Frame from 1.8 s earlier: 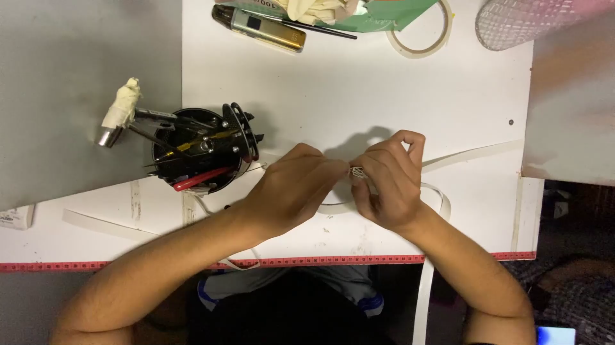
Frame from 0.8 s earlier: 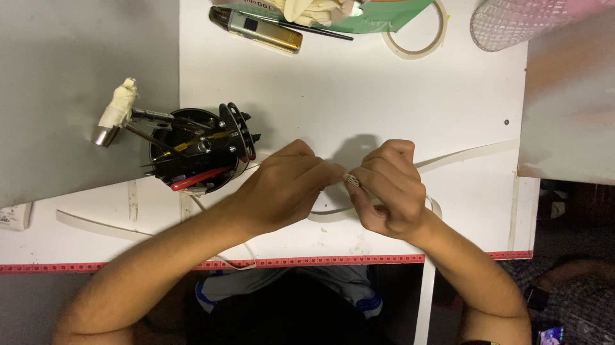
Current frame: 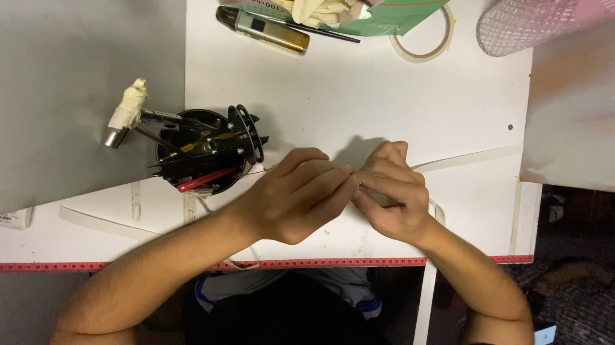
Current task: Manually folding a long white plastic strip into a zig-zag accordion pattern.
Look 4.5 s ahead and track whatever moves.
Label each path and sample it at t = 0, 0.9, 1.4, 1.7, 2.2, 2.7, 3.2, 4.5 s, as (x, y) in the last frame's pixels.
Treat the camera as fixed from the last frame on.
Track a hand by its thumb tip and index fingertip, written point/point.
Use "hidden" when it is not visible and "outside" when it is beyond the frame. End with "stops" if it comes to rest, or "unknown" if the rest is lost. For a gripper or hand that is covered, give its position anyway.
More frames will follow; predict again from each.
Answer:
long white plastic strip with zig-zag end: (357, 178) (362, 173) (350, 197) (355, 214) (359, 220) (360, 219) (357, 226) (384, 161)
left hand: (341, 183)/(357, 184) (337, 168)/(349, 173) (330, 176)/(348, 198) (339, 189)/(348, 211) (349, 202)/(350, 212) (331, 186)/(347, 214) (343, 200)/(341, 216) (347, 185)/(359, 167)
right hand: (351, 185)/(346, 185) (365, 179)/(359, 170) (374, 183)/(347, 201) (371, 189)/(349, 216) (370, 196)/(350, 219) (381, 193)/(349, 216) (381, 206)/(343, 221) (358, 163)/(348, 168)

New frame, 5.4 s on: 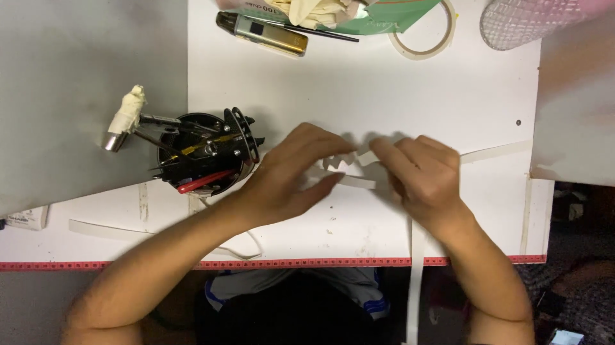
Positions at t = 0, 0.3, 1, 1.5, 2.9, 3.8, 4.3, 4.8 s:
long white plastic strip with zig-zag end: (361, 159) (357, 159) (355, 165) (348, 173) (342, 162) (340, 167) (343, 177) (341, 180)
left hand: (341, 170)/(356, 148) (339, 164)/(353, 150) (337, 172)/(352, 167) (335, 176)/(349, 176) (324, 156)/(334, 166) (325, 160)/(327, 171) (331, 168)/(336, 182) (331, 174)/(339, 182)
right hand: (381, 147)/(371, 148) (375, 145)/(370, 153) (365, 156)/(367, 170) (361, 158)/(363, 173) (363, 159)/(354, 160) (364, 155)/(350, 164) (353, 164)/(352, 177) (345, 168)/(349, 176)

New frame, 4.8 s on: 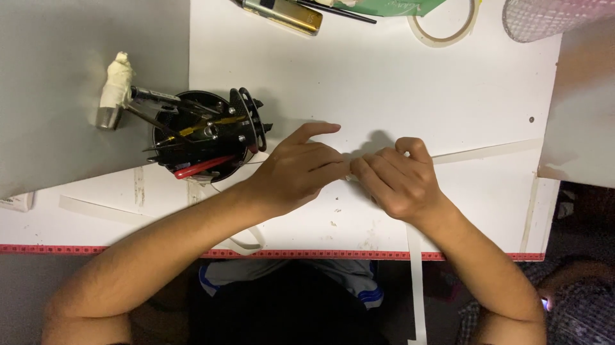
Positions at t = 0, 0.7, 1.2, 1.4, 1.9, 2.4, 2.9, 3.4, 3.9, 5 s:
long white plastic strip with zig-zag end: (350, 171) (356, 164) (360, 160) (360, 160) (350, 164) (350, 152) (349, 154) (348, 161) (347, 164) (352, 174)
left hand: (339, 163)/(347, 173) (336, 159)/(353, 167) (339, 162)/(357, 166) (339, 163)/(356, 169) (335, 153)/(348, 166) (339, 144)/(341, 155) (340, 145)/(338, 161) (337, 150)/(340, 167) (326, 147)/(341, 164) (323, 163)/(347, 171)
right hand: (355, 158)/(357, 167) (365, 151)/(368, 162) (371, 145)/(374, 161) (373, 146)/(377, 161) (359, 155)/(363, 168) (374, 153)/(359, 156) (372, 151)/(361, 159) (367, 158)/(359, 163) (365, 158)/(357, 167) (369, 150)/(363, 162)

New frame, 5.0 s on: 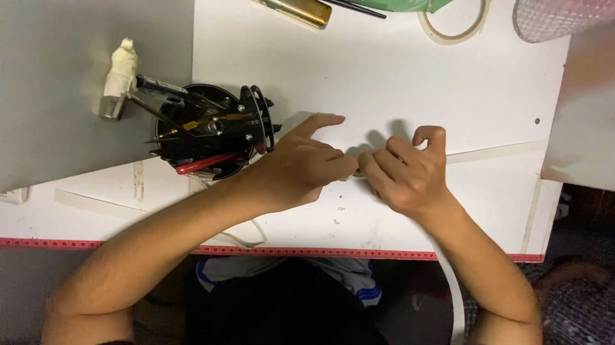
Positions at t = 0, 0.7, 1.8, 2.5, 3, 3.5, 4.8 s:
long white plastic strip with zig-zag end: (357, 172) (347, 180) (356, 171) (351, 170) (352, 164) (353, 171) (360, 187)
left hand: (328, 161)/(353, 169) (339, 163)/(341, 173) (344, 160)/(358, 164) (346, 161)/(361, 163) (342, 155)/(356, 161) (344, 151)/(360, 164) (360, 170)/(362, 184)
right hand: (376, 149)/(369, 161) (368, 155)/(363, 166) (366, 147)/(372, 167) (369, 148)/(377, 162) (370, 154)/(368, 167) (345, 174)/(366, 169) (346, 189)/(364, 183)

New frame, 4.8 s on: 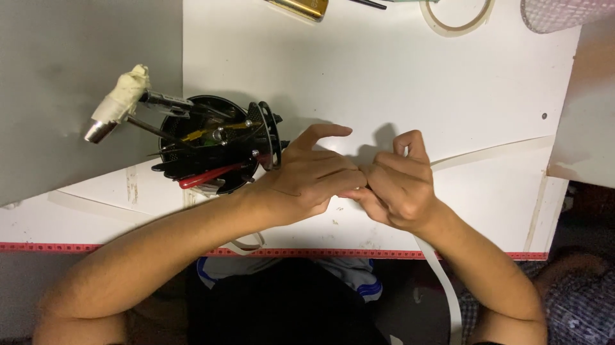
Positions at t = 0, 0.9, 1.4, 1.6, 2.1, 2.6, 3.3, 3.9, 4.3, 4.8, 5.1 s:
long white plastic strip with zig-zag end: (358, 189) (386, 121) (388, 115) (386, 118) (356, 151) (356, 150) (357, 142) (358, 145) (356, 144) (354, 135) (355, 142)
left hand: (358, 172)/(360, 186) (343, 133)/(359, 120) (334, 112)/(346, 96) (338, 123)/(347, 107) (348, 135)/(362, 124) (350, 145)/(366, 130) (347, 149)/(359, 135) (347, 149)/(360, 143) (349, 135)/(362, 136) (336, 123)/(349, 110) (344, 138)/(359, 132)
right hand: (344, 191)/(362, 184) (405, 124)/(402, 122) (426, 121)/(419, 119) (386, 152)/(394, 108) (352, 159)/(361, 153) (350, 155)/(365, 158) (360, 145)/(358, 147) (363, 137)/(362, 148) (364, 137)/(359, 142) (360, 144)/(355, 129) (356, 148)/(354, 143)

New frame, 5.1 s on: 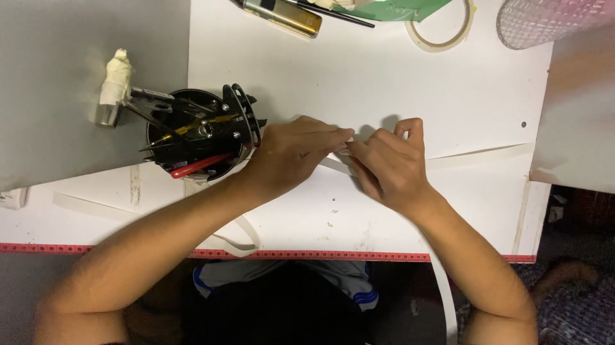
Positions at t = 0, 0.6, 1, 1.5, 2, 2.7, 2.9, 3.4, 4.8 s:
left hand: (336, 143)/(350, 137) (344, 158)/(353, 142) (343, 153)/(343, 142) (346, 154)/(349, 145) (344, 163)/(351, 155) (341, 156)/(341, 153) (334, 149)/(335, 143) (342, 149)/(343, 142) (343, 153)/(341, 152)
right hand: (348, 152)/(346, 148) (358, 146)/(353, 146) (349, 145)/(349, 138) (351, 150)/(346, 154) (354, 147)/(356, 158) (359, 156)/(349, 152) (361, 154)/(351, 149) (350, 158)/(347, 160) (358, 153)/(352, 152)

